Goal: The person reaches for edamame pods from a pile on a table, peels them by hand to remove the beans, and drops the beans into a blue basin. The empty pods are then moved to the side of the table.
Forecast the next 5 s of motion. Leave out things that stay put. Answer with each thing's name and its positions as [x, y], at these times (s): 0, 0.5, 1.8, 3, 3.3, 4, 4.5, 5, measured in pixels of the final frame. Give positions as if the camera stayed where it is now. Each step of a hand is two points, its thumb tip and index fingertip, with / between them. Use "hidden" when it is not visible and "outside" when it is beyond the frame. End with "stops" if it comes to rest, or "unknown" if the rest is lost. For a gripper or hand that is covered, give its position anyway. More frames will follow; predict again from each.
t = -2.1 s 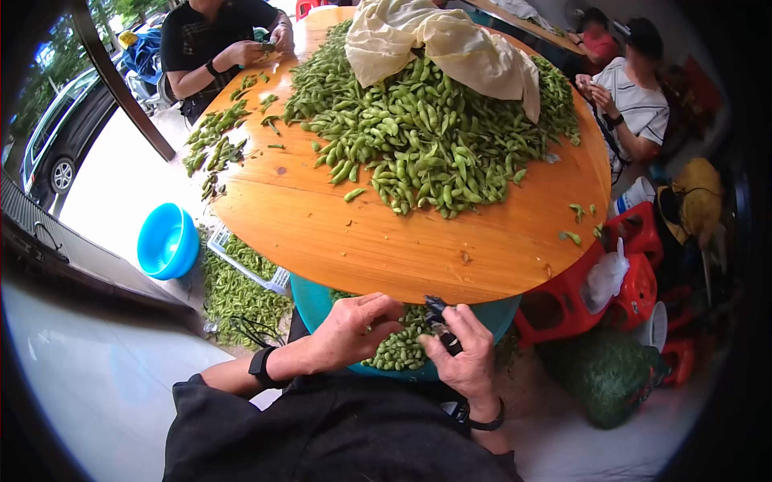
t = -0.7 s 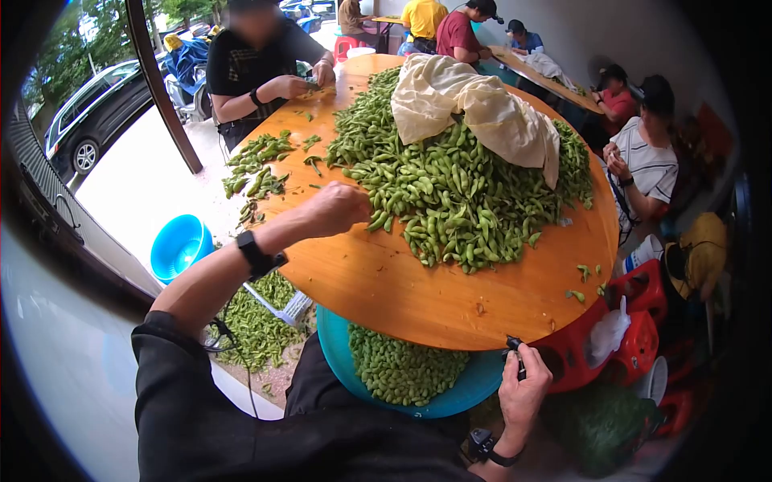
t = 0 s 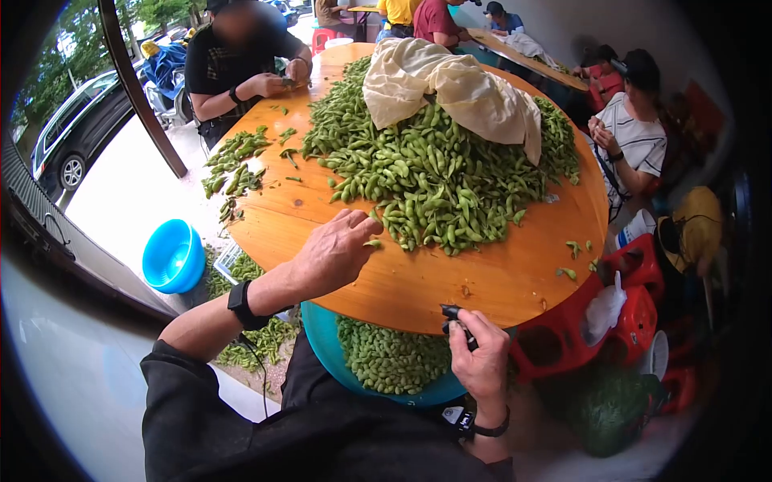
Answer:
small black peeling tool: [458, 323] [437, 326] [422, 329] [464, 326] [451, 330] [449, 320] [450, 340] [537, 357]
green edamame pod: [373, 243] [374, 245] [419, 332] [424, 316] [421, 326] [435, 323] [419, 352] hidden
left hand: [374, 251]/[376, 239] [361, 242]/[356, 237] [405, 328]/[410, 315] [417, 306]/[431, 311] [415, 312]/[426, 320] [414, 316]/[429, 313] [412, 352]/[422, 345] [347, 225]/[349, 219]
right hand: [455, 326]/[455, 314] [432, 327]/[433, 316] [434, 332]/[422, 325] [449, 328]/[460, 313] [431, 339]/[440, 325] [437, 327]/[445, 301] [438, 351]/[435, 325] [533, 358]/[537, 344]

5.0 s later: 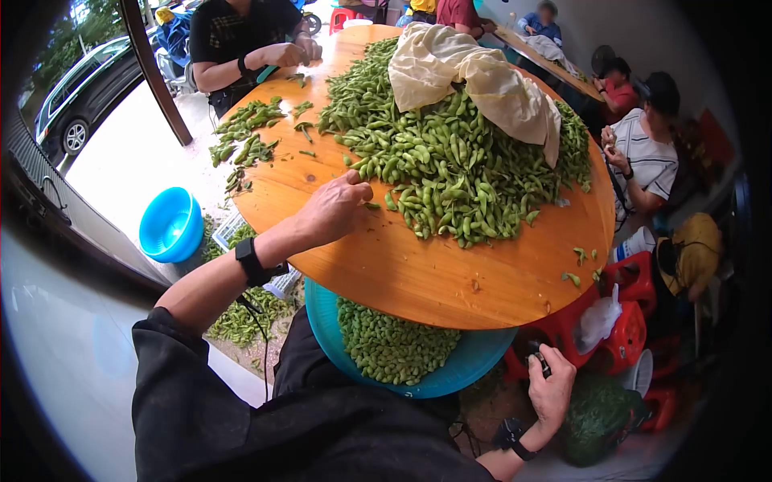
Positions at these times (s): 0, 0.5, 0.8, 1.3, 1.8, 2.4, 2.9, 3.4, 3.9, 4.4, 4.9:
small black peeling tool: [539, 359] [442, 317] [440, 317] [438, 335] [432, 330] [447, 322] [467, 337] [552, 354] [547, 367] [541, 367] [535, 364]
green edamame pod: [370, 205] [426, 301] [428, 308] [425, 328] [427, 321] [433, 316] [451, 332] hidden hidden hidden hidden
left hand: [361, 207]/[365, 200] [417, 310]/[410, 308] [419, 317]/[412, 316] [427, 332]/[431, 320] [419, 322]/[442, 313] [421, 326]/[437, 292] [423, 345]/[441, 338] [514, 375]/[531, 320] [396, 281]/[395, 236] [382, 277]/[379, 230] [358, 165]/[346, 138]
right hand: [534, 360]/[540, 347] [439, 322]/[428, 300] [432, 323]/[422, 306] [430, 342]/[429, 328] [429, 333]/[435, 318] [440, 325]/[444, 311] [460, 341]/[463, 331] [548, 356]/[555, 342] [545, 366]/[551, 354] [539, 365]/[545, 355] [532, 365]/[538, 353]

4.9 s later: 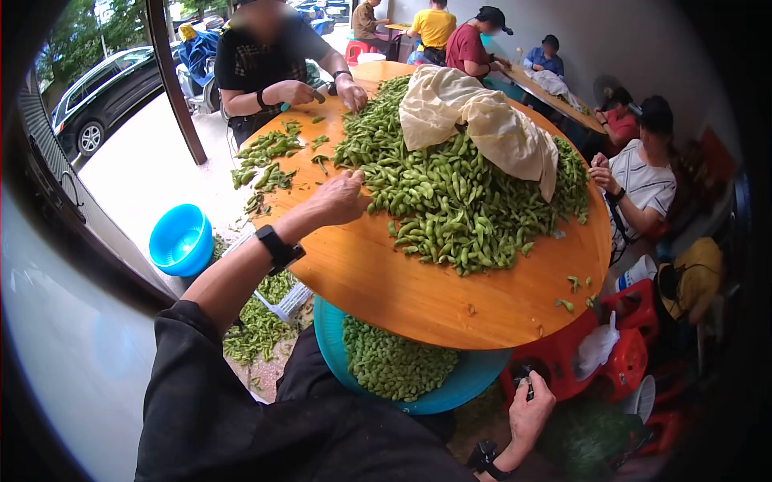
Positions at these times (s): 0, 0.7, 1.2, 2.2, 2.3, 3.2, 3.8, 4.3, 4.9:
small black peeling tool: [527, 383] [517, 384] [508, 382] [443, 316] [442, 317] [439, 336] [431, 330] [429, 338] [519, 400]
green edamame pod: hidden hidden hidden [433, 310] [431, 312] [425, 325] [418, 319] [412, 329] [495, 406]
left hand: [369, 197]/[359, 172] [445, 217]/[458, 186] [375, 199]/[376, 195] [417, 321]/[415, 317] [415, 319]/[413, 317] [420, 334]/[425, 319] [415, 320]/[419, 327] [409, 333]/[417, 336] [386, 331]/[396, 329]
right hand: [524, 384]/[530, 373] [514, 385]/[521, 373] [504, 382]/[509, 370] [441, 320]/[434, 305] [438, 321]/[431, 306] [430, 338]/[430, 329] [427, 332]/[431, 315] [425, 336]/[427, 327] [515, 408]/[517, 395]

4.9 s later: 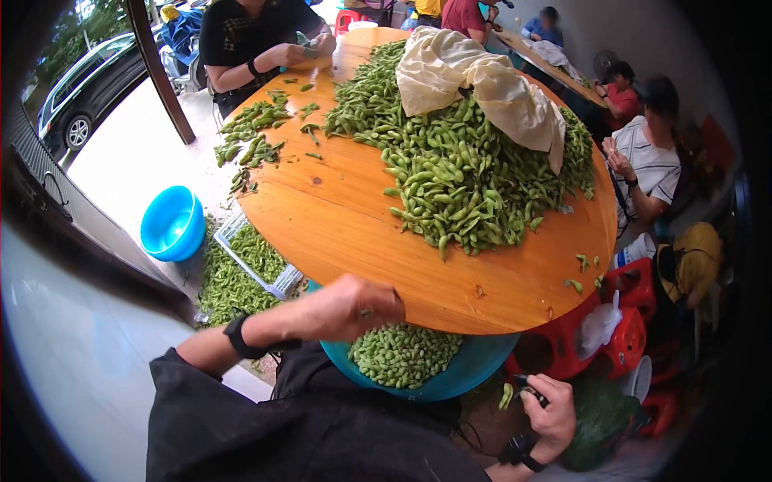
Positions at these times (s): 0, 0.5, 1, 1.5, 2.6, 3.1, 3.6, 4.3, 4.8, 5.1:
small black peeling tool: [530, 389] [490, 356] [445, 306] [457, 305] [462, 320] [466, 304] [461, 314] [454, 316] [475, 304] [471, 311]
green edamame pod: [398, 213] [414, 254] [431, 299] [453, 311] [455, 308] [449, 296] [451, 304] [442, 309] [454, 306] [451, 314]
left hand: [390, 321]/[401, 318] [394, 220]/[401, 212] [418, 305]/[418, 304] [439, 308]/[440, 315] [453, 317]/[448, 299] [441, 288]/[451, 284] [436, 298]/[442, 281] [435, 301]/[434, 309] [423, 290]/[434, 295] [439, 325]/[440, 331]
right hand: [526, 397]/[527, 383] [483, 356]/[485, 344] [441, 312]/[434, 294] [463, 312]/[451, 303] [458, 320]/[459, 306] [455, 305]/[464, 290] [449, 312]/[464, 292] [441, 317]/[453, 303] [461, 309]/[459, 296] [461, 315]/[457, 297]

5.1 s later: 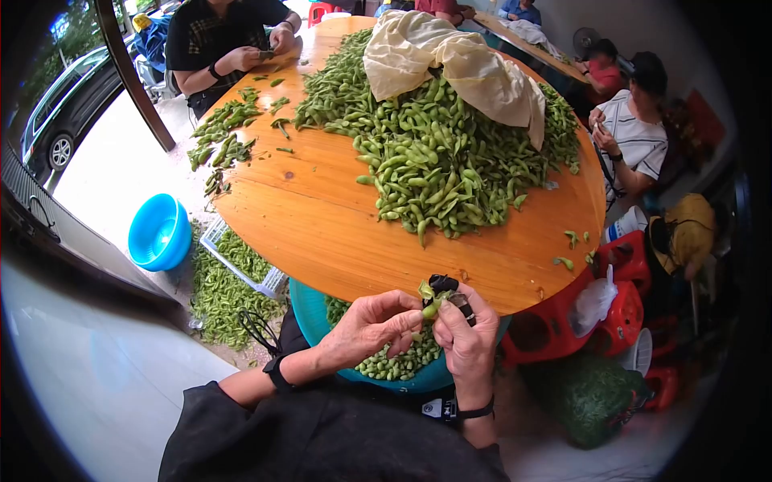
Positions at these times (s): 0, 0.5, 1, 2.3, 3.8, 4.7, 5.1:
small black peeling tool: [454, 298] [444, 319] [440, 314] [436, 321] [549, 363] [437, 288] [425, 300]
green edamame pod: [431, 302] [425, 298] [434, 308] [410, 309] [503, 395] hidden hidden
green edamame pod: [421, 230] [421, 230] [421, 230] [421, 230] hidden [422, 272] [415, 293]
left hand: [420, 315]/[422, 320] [418, 308]/[414, 318] [417, 310]/[410, 323] [423, 320]/[416, 323] [411, 255]/[429, 246] [415, 282]/[407, 276] [406, 299]/[398, 296]
right hand: [442, 303]/[437, 284] [434, 320]/[424, 301] [432, 321]/[425, 309] [432, 330]/[431, 313] [533, 370]/[548, 361] [428, 291]/[421, 270] [418, 307]/[408, 290]

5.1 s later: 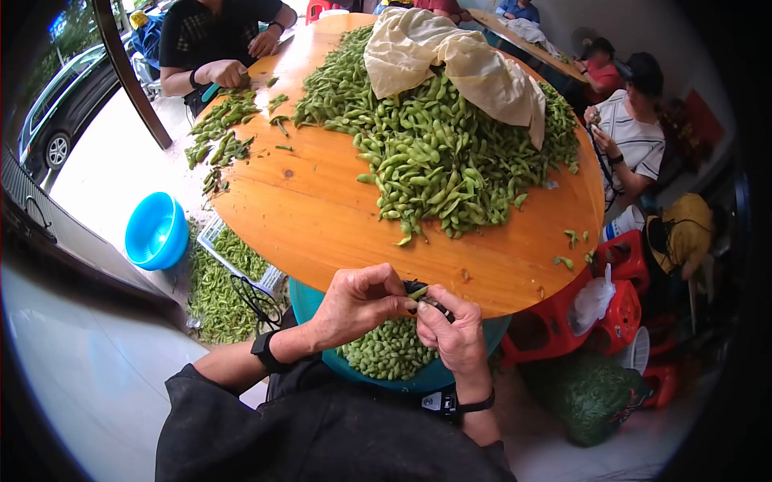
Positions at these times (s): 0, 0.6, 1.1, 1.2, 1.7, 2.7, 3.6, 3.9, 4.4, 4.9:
small black peeling tool: [428, 300] [429, 316] [478, 339] [517, 377] [470, 312] [445, 311] [434, 330] [434, 332] [438, 320] [459, 315]
green edamame pod: [417, 293] [418, 310] [458, 334] [494, 383] hidden hidden hidden hidden hidden hidden
green edamame pod: [404, 240] [404, 240] [404, 240] [404, 240] [404, 253] [422, 319] [419, 334] [418, 329] [423, 324] [424, 322]
left hand: [409, 299]/[401, 296] [413, 323]/[418, 294] [410, 344]/[429, 310] [404, 303]/[410, 285] [397, 267]/[393, 261] [419, 320]/[417, 340] [412, 327]/[410, 344] [415, 331]/[399, 321] [411, 327]/[414, 335] [404, 325]/[409, 334]
right hand: [421, 307]/[411, 290] [421, 324]/[417, 310] [469, 347]/[472, 334] [510, 384]/[511, 370] [461, 318]/[461, 304] [433, 311]/[437, 298] [430, 339]/[424, 332] [430, 336]/[430, 322] [436, 325]/[430, 319] [457, 319]/[451, 307]

